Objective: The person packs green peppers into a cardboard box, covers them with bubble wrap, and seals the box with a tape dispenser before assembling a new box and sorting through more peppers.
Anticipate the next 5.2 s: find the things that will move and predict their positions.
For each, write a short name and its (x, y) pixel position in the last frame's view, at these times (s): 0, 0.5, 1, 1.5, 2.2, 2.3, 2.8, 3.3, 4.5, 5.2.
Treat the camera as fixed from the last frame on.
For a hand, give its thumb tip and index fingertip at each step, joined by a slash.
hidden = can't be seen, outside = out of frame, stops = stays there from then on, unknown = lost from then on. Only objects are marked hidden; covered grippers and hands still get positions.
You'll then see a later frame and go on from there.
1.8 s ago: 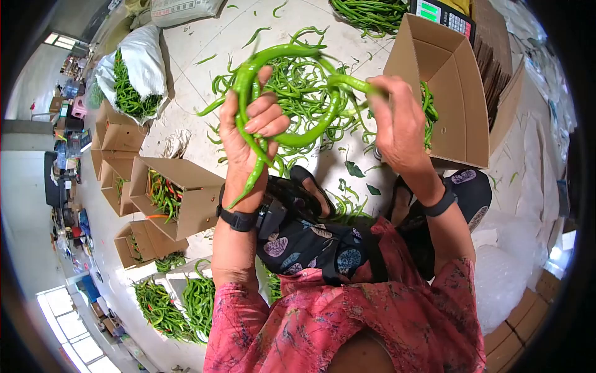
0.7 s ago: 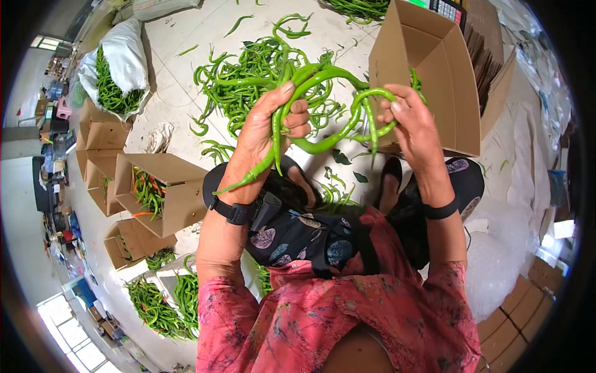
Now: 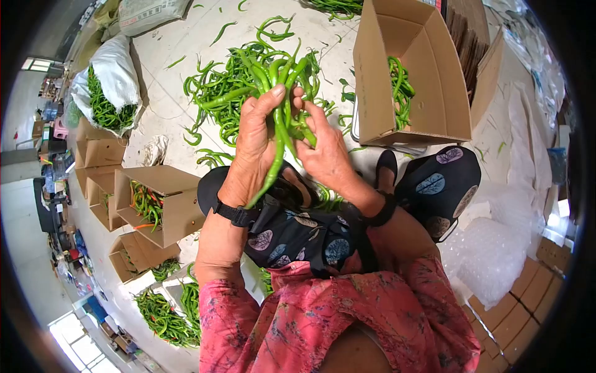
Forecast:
bunch of long green peppers: (278, 107) (258, 104) (241, 98) (258, 91) (308, 98) (283, 112) (258, 103) (271, 107) (289, 118) (363, 93)
curled green peppers: (300, 126) (327, 115) (425, 103) (414, 57) hidden hidden hidden hidden hidden hidden
left hand: (277, 88)/(290, 85) (255, 81)/(258, 60) (221, 77)/(231, 72) (261, 82)/(277, 61) (309, 112)/(310, 91) (281, 89)/(288, 80) (261, 84)/(272, 73) (270, 84)/(287, 74) (296, 93)/(308, 83) (273, 79)/(285, 72)
right hand: (297, 138)/(307, 100) (348, 136)/(337, 128) (450, 98)/(407, 77) (431, 64)/(432, 47) (340, 51)/(320, 52) (358, 48)/(334, 40) (397, 54)/(366, 38) (389, 72)/(367, 56) (343, 99)/(332, 97) (355, 87)/(339, 81)

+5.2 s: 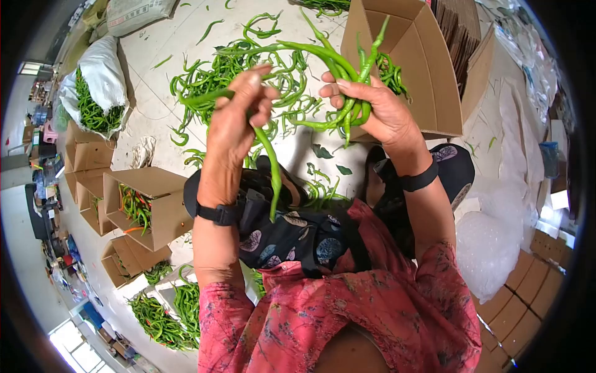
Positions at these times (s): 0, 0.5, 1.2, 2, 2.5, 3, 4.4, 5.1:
bunch of long green peppers: (349, 89) (328, 91) (389, 82) stops
tangled bunch of green peppers: hidden hidden hidden (235, 91) (235, 91) (242, 87) (170, 78) (188, 97)
left hand: (255, 77)/(268, 69) (273, 71)/(265, 56) (201, 117)/(203, 111) (207, 125)/(215, 100) (237, 100)/(246, 76) (244, 93)/(254, 81) (149, 73)/(164, 45) (165, 110)/(172, 67)
right hand: (340, 82)/(324, 76) (319, 110)/(315, 103) (461, 79)/(454, 78) (319, 148)/(314, 151) (307, 155)/(304, 158) (309, 148)/(306, 151) (296, 90)/(291, 91) (292, 83)/(297, 61)

